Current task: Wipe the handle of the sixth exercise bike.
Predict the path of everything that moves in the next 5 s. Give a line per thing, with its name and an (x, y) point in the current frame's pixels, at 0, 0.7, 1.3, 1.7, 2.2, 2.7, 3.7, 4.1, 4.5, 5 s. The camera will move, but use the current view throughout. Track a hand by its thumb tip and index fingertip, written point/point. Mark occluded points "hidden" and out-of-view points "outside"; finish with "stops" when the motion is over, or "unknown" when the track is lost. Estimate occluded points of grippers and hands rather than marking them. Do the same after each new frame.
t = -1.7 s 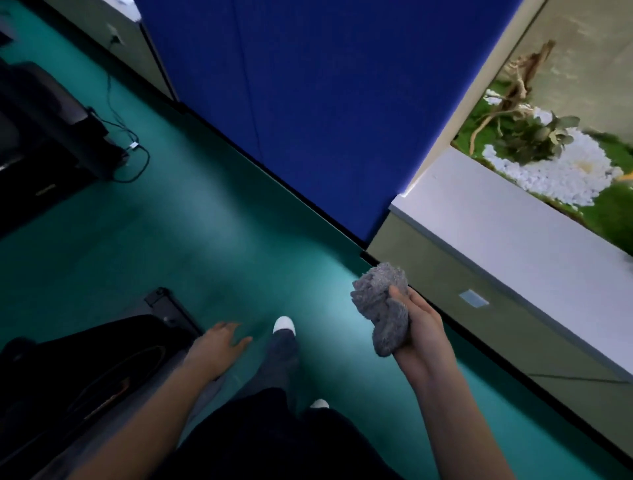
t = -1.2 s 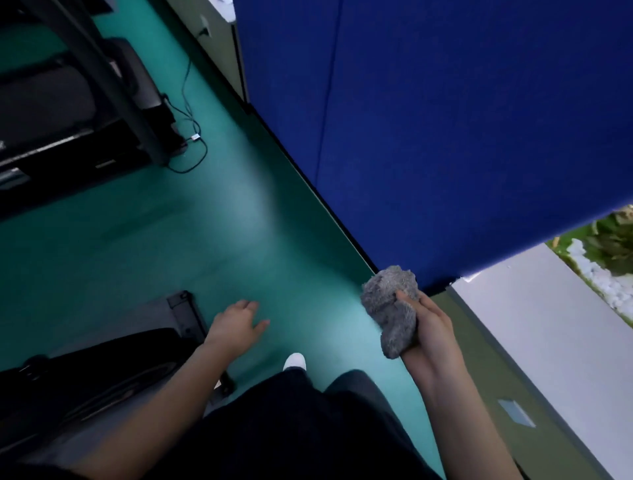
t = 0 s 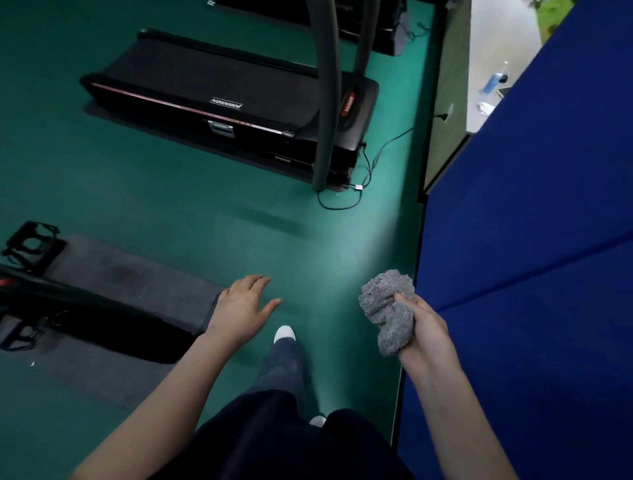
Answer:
gray cleaning cloth: (388, 307) (314, 162) (293, 83) (229, 69) (129, 58) (19, 63) outside outside outside outside
left hand: (278, 297)/(266, 274) (231, 193)/(215, 186) (222, 124)/(197, 124) (173, 118)/(148, 123) (89, 115)/(64, 124) (32, 125)/(7, 144) outside outside outside (12, 157)/(44, 168)
right hand: (392, 297)/(387, 286) (313, 152)/(311, 148) (290, 75)/(282, 76) (223, 63)/(217, 63) (121, 53)/(113, 52) (10, 63)/outside outside outside outside outside

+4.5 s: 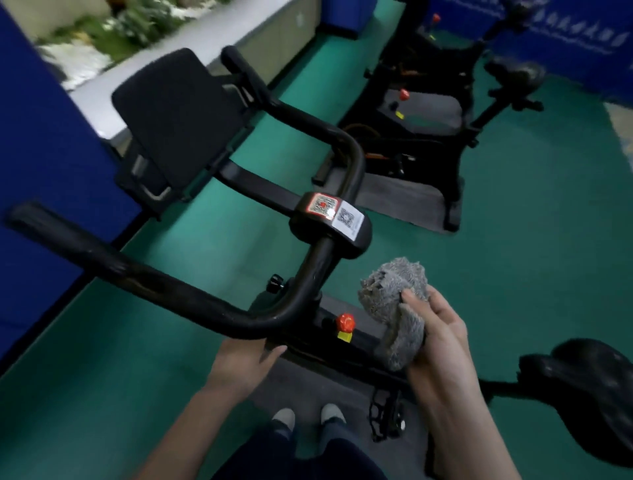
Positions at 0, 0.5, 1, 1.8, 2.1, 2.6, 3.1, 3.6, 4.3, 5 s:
gray cleaning cloth: (395, 305) (333, 242) (94, 201) (40, 207) (89, 227) (111, 238) (58, 249) (14, 259) (98, 295) (50, 199)
left hand: (284, 347)/(272, 319) (199, 335)/(171, 324) (84, 257)/(35, 238) (102, 261)/(27, 234) (104, 270)/(36, 238) (104, 267)/(29, 241) (104, 274)/(38, 247) (126, 281)/(84, 258) (140, 306)/(102, 274) (139, 287)/(92, 269)
right hand: (400, 293)/(399, 276) (336, 233)/(321, 212) (89, 191)/(70, 180) (35, 201)/(12, 190) (82, 221)/(71, 222) (104, 231)/(87, 230) (90, 244)/(42, 235) (31, 248)/outside (123, 277)/(85, 291) (52, 187)/(27, 181)

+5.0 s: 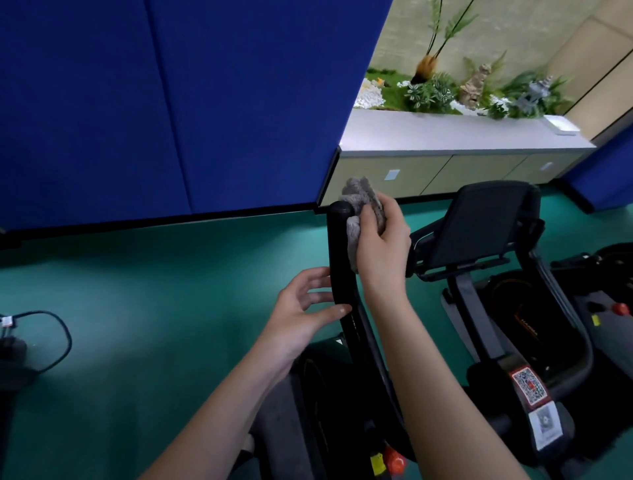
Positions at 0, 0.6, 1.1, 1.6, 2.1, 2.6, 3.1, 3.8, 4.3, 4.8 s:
gray cleaning cloth: (360, 212) (350, 248) (356, 266) (363, 287) (380, 306) (396, 324) (368, 331) (377, 296) (402, 359) (366, 322)
left hand: (346, 309)/(335, 271) (345, 299)/(327, 271) (346, 300)/(328, 275) (345, 306)/(335, 272) (340, 281)/(343, 241) (355, 278)/(355, 262) (356, 278)/(354, 263) (359, 276)/(359, 267) (357, 274)/(358, 263) (355, 268)/(367, 255)
right hand: (369, 207)/(361, 194) (347, 233)/(335, 226) (353, 247)/(340, 239) (356, 268)/(340, 260) (377, 305)/(370, 298) (400, 330)/(390, 318) (388, 338)/(367, 313) (382, 292)/(375, 295) (405, 363)/(399, 369) (373, 337)/(376, 321)

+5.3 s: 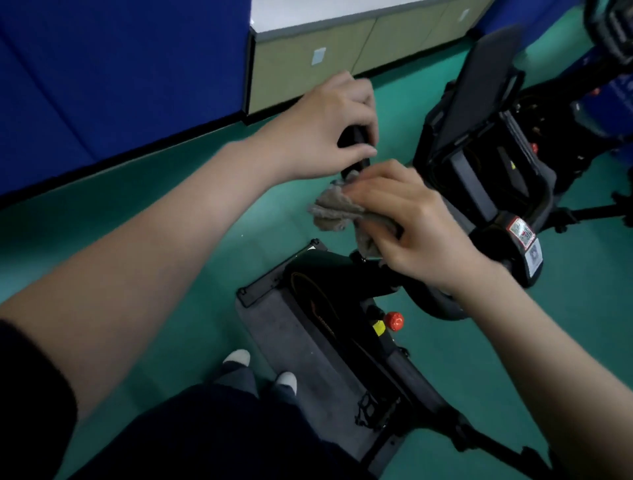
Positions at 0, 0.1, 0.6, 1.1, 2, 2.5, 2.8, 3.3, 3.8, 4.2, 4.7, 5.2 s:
gray cleaning cloth: (342, 212) (340, 220) (350, 242) (394, 302) (431, 251) (463, 277) (453, 303) (473, 304) (452, 333) (384, 310) (408, 332) (416, 330)
left hand: (378, 143)/(371, 137) (379, 140)/(373, 138) (374, 138)/(367, 135) (375, 144)/(366, 143) (408, 209)/(380, 207) (424, 240)/(408, 241) stops
right hand: (372, 205)/(346, 196) (367, 210)/(345, 210) (370, 231)/(354, 234) (401, 282)/(384, 289) (424, 239)/(450, 257) (473, 284)/(464, 273) (470, 322)/(461, 296) (486, 327)/(489, 300) (451, 340)/(463, 332) (391, 303)/(391, 312) (418, 319)/(422, 324) (425, 315)/(431, 308)

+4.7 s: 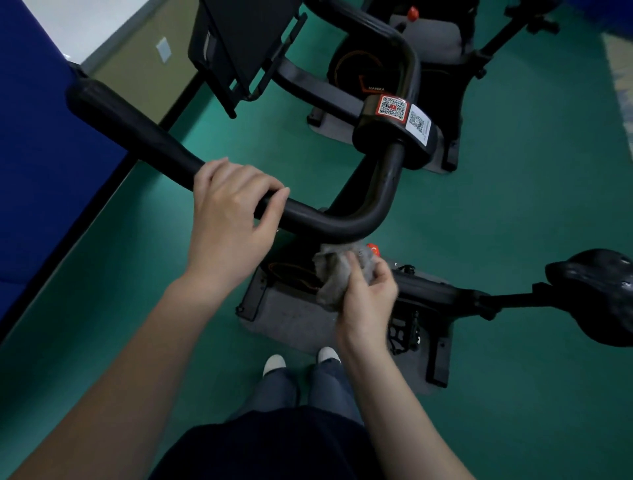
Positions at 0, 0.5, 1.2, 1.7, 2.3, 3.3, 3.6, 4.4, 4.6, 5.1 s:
gray cleaning cloth: (342, 270) (349, 263) (380, 241) (408, 189) (396, 167) (406, 158) (416, 182) (381, 223) (366, 237) (395, 252)
left hand: (283, 183)/(277, 193) (284, 185)/(277, 193) (329, 202)/(323, 215) (323, 200)/(322, 217) (324, 202)/(324, 218) (328, 202)/(326, 219) (327, 202)/(325, 218) (323, 202)/(323, 219) (325, 203)/(323, 219) (331, 203)/(326, 213)
right hand: (345, 252)/(349, 254) (349, 244)/(351, 234) (376, 228)/(372, 221) (410, 199)/(413, 184) (414, 178)/(398, 155) (414, 164)/(406, 149) (423, 189)/(418, 173) (383, 205)/(376, 195) (368, 222)/(363, 208) (393, 246)/(394, 235)

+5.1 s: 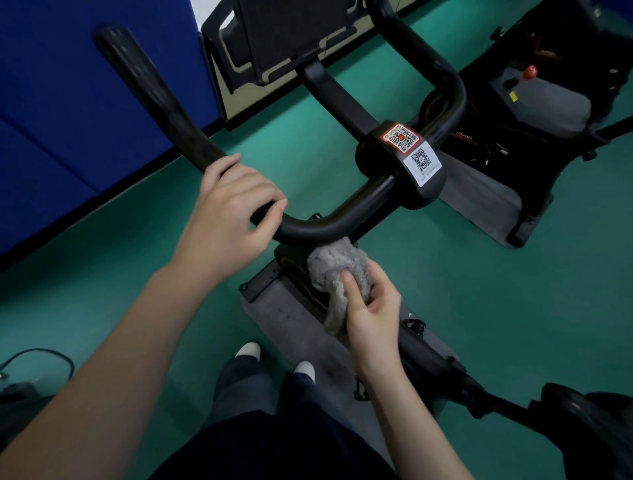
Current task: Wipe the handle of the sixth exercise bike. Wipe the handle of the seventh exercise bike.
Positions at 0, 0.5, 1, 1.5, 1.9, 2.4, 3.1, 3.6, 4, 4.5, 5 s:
gray cleaning cloth: (337, 275) (373, 335) outside outside outside outside outside outside outside outside outside
left hand: (282, 198)/(279, 208) (283, 315)/(286, 303) (254, 453)/(267, 414) outside outside outside outside outside outside outside outside
right hand: (341, 270)/(341, 257) (375, 325)/(376, 319) outside outside outside outside outside outside outside outside outside

